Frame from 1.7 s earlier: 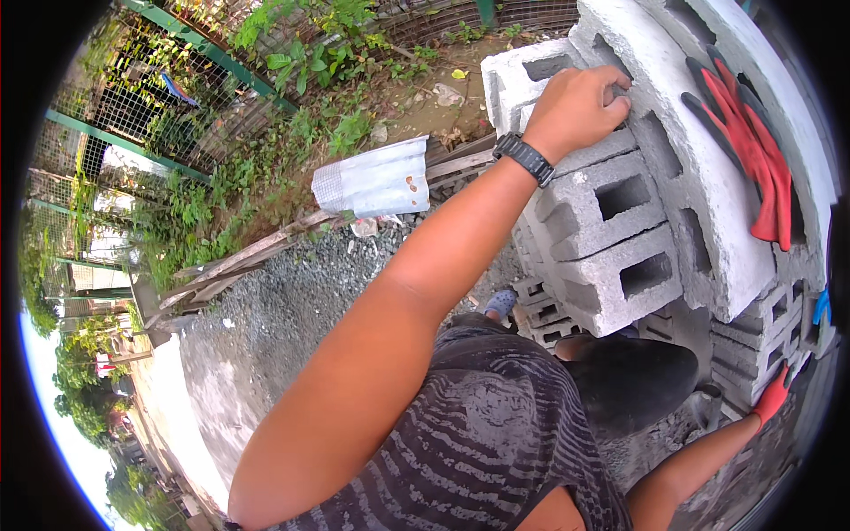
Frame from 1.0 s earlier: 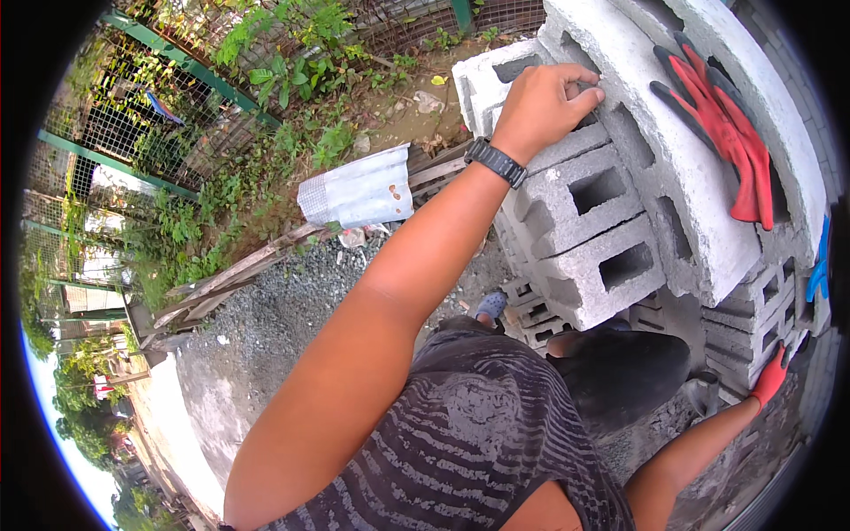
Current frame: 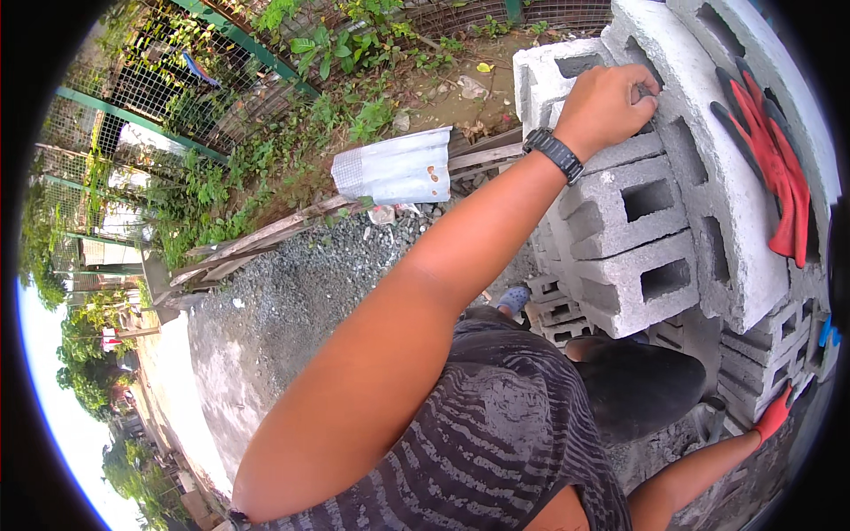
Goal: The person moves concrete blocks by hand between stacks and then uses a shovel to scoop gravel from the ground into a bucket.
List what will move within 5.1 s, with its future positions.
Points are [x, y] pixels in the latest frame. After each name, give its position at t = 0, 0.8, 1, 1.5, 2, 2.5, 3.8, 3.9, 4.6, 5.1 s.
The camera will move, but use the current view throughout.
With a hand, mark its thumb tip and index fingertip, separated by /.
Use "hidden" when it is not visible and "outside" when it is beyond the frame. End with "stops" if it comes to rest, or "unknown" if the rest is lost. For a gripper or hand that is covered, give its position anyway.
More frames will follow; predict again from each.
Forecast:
left hand: [651, 104]/[646, 95] [651, 105]/[646, 94] [653, 106]/[647, 96] [651, 100]/[650, 92] [649, 99]/[645, 89] [634, 96]/[635, 85] [662, 137]/[636, 106] [661, 133]/[630, 108] [653, 140]/[624, 112] [641, 119]/[617, 100]

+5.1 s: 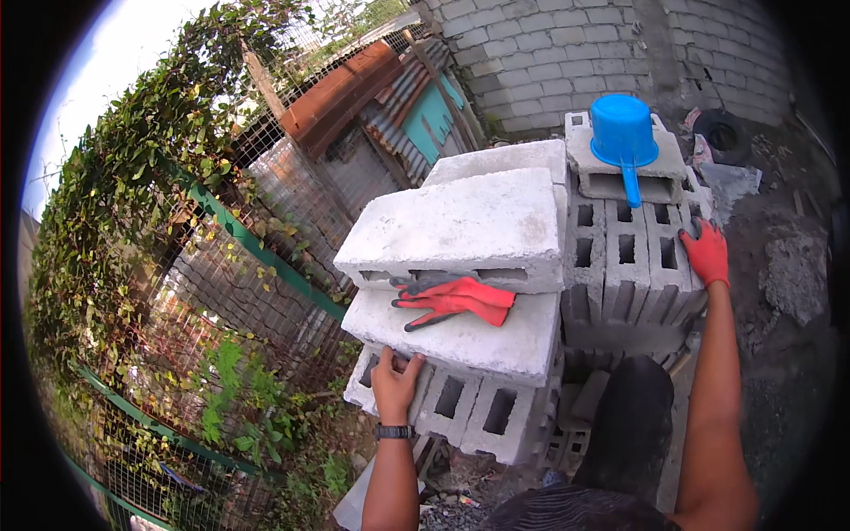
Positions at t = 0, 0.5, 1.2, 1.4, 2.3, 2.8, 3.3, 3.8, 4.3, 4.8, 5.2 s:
left hand: [419, 357]/[400, 365] [416, 358]/[400, 357] [414, 358]/[396, 358] [416, 357]/[396, 356] [417, 355]/[397, 355] [418, 355]/[396, 353] [415, 352]/[400, 350] [380, 355]/[369, 350] [391, 369]/[378, 360] [387, 366]/[377, 360] [390, 360]/[384, 353]

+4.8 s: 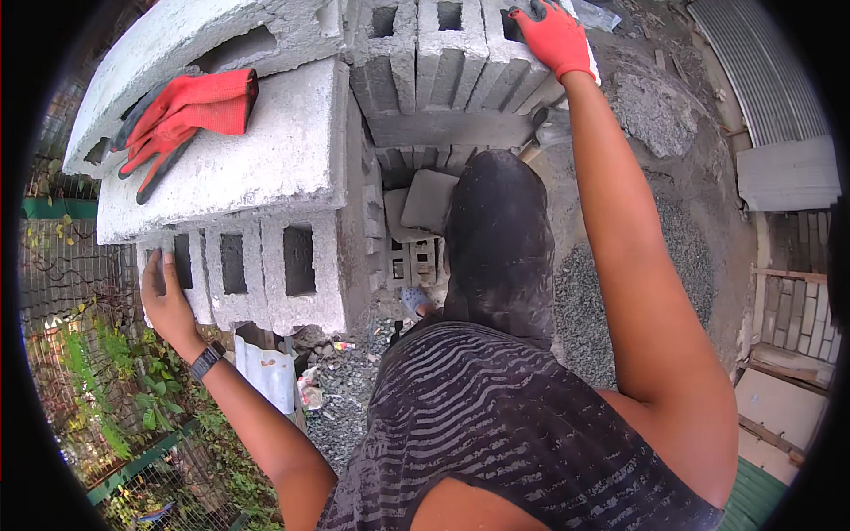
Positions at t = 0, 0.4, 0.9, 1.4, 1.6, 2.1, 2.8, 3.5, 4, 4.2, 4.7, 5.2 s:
shovel with wooden shaft and grey D-handle: [530, 153] [530, 153] [603, 219] [578, 255] [582, 296] [593, 412] [630, 356] [551, 349] [510, 344] [515, 326] [542, 292] [547, 273]
left hand: [165, 256]/[158, 252] [168, 244]/[162, 238] [164, 246]/[157, 240] [149, 271]/[134, 262] [187, 392]/[168, 354] [472, 348]/[466, 330] [563, 307]/[550, 299] [564, 330]/[559, 329] [529, 342]/[524, 341] [533, 322]/[528, 320] [558, 289]/[555, 287] [564, 273]/[561, 272]
right hand: [513, 14]/[547, 2] [591, 92]/[642, 94] [591, 230]/[601, 219] [579, 252]/[581, 251] [580, 308]/[573, 307] [588, 441]/[588, 436] [632, 391]/[631, 386] [575, 461]/[564, 456] [534, 456]/[528, 451] [530, 435]/[525, 428] [549, 394]/[545, 387] [541, 364]/[538, 357]

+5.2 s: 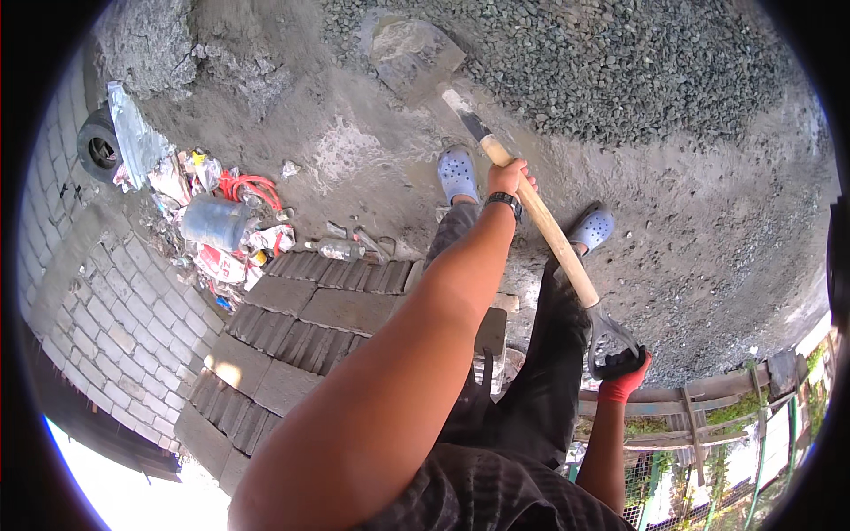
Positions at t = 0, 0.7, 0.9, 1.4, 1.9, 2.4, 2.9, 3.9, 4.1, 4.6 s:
shovel with wooden shaft and grey D-handle: [521, 190] [474, 148] [470, 169] [634, 334] [658, 405] outside outside [675, 514] [680, 508] [697, 502]
left hand: [524, 159]/[521, 163] [471, 101]/[465, 106] [465, 100]/[452, 105] [646, 201]/[625, 185] [701, 299]/[688, 279] [681, 500]/[690, 457] [221, 230]/[220, 216] [297, 278]/[286, 273] [383, 285]/[375, 258] [704, 414]/[714, 375]
right hand: [647, 347]/[632, 354] [622, 305]/[610, 311] [618, 330]/[607, 324] [633, 448]/[617, 452] [588, 488]/[569, 485] outside outside outside/[664, 524] [667, 524]/[668, 516] [683, 515]/[684, 508]

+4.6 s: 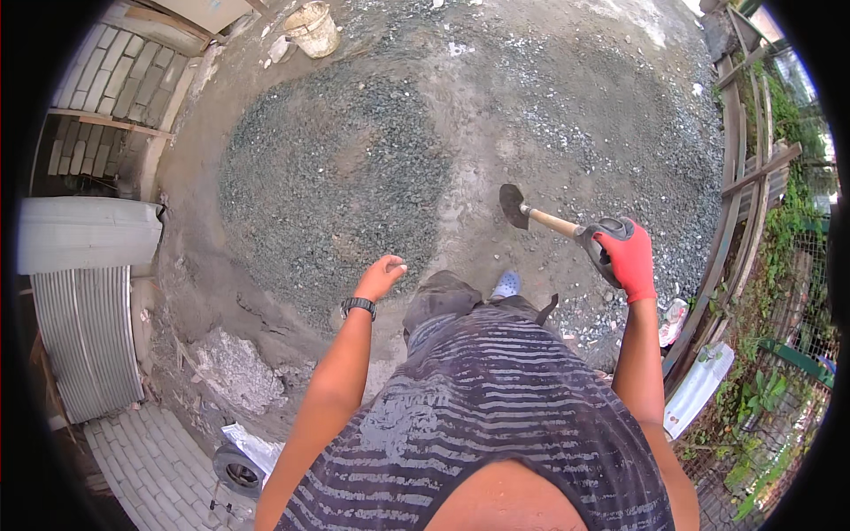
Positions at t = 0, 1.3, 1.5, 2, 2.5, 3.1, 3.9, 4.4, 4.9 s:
shovel with wooden shaft and grey D-handle: [555, 224] outside outside outside outside outside outside outside outside
left hand: [403, 270]/[398, 264] [406, 111]/[403, 119] [395, 140]/[392, 151] [425, 76]/[417, 86] [431, 126]/[435, 132] [402, 77]/[403, 86] [505, 35]/[509, 46] [614, 56]/[619, 62] [589, 45]/[590, 51]
right hand: [599, 234]/[606, 232] outside outside outside outside outside outside outside outside

